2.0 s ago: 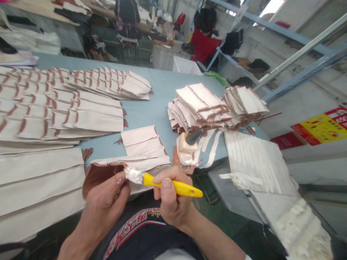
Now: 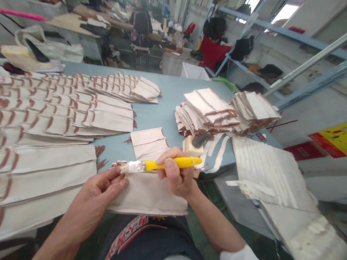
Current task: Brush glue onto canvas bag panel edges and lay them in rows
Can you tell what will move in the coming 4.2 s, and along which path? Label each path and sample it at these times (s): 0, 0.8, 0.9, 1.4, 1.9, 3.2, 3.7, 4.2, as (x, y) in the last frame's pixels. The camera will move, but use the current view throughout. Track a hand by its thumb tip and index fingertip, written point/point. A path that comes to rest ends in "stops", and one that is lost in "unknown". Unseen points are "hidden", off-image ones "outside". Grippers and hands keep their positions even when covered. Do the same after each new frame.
yellow-handled glue brush: (158, 165) (158, 179) (158, 178) (171, 189) (159, 170) (165, 136) (165, 130) (165, 152)
cream canvas bag panel with brown trim: (147, 191) (147, 196) (146, 195) (145, 180) (146, 183) (150, 159) (150, 158) (147, 164)
left hand: (134, 180)/(132, 176) (133, 178)/(132, 173) (134, 177)/(134, 173) (137, 168)/(133, 167) (133, 168)/(135, 168) unknown
right hand: (164, 159)/(156, 166) (145, 181)/(143, 186) (150, 180)/(147, 186) (167, 189)/(158, 191) (152, 176)/(148, 178) (162, 133)/(157, 134) (166, 127)/(163, 130) (172, 149)/(165, 155)

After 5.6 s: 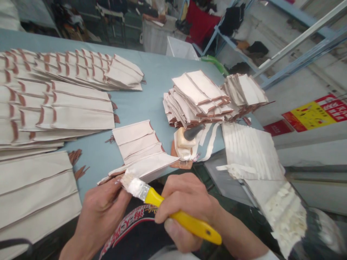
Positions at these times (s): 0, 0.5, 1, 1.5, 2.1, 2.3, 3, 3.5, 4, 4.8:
yellow-handled glue brush: (165, 207) (171, 205) (169, 186) (160, 202) (168, 204) (169, 193) (163, 185) (165, 185) (153, 198) (170, 190)
cream canvas bag panel with brown trim: (142, 169) (142, 166) (134, 168) (134, 173) (133, 172) (134, 174) (135, 190) (141, 197) (141, 203) (143, 197)
left hand: (130, 182)/(134, 194) (123, 187)/(132, 187) (122, 194)/(131, 198) (122, 200)/(129, 205) (119, 189)/(121, 197) (114, 183)/(118, 193) (123, 193)/(133, 185) (123, 202)/(128, 191) (117, 210)/(126, 190) (122, 202)/(128, 189)
right hand: (160, 214)/(155, 223) (162, 206)/(158, 223) (165, 192)/(161, 205) (161, 204)/(157, 215) (169, 199)/(163, 209) (180, 187)/(170, 190) (160, 170)/(150, 177) (184, 181)/(163, 173) (155, 187)/(158, 183) (180, 183)/(175, 175)

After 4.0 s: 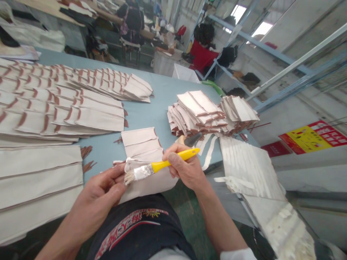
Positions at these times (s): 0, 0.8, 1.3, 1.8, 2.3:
yellow-handled glue brush: (162, 165) (175, 155) (165, 149) (161, 149) (177, 138)
cream canvas bag panel with brown trim: (147, 182) (150, 177) (146, 175) (144, 173) (129, 163)
left hand: (130, 182)/(136, 172) (135, 175)/(138, 172) (135, 177)/(141, 169) (137, 171)/(141, 163) (104, 160)/(120, 151)
right hand: (166, 151)/(164, 161) (183, 143)/(178, 152) (161, 133)/(156, 148) (157, 134)/(155, 149) (180, 125)/(177, 137)

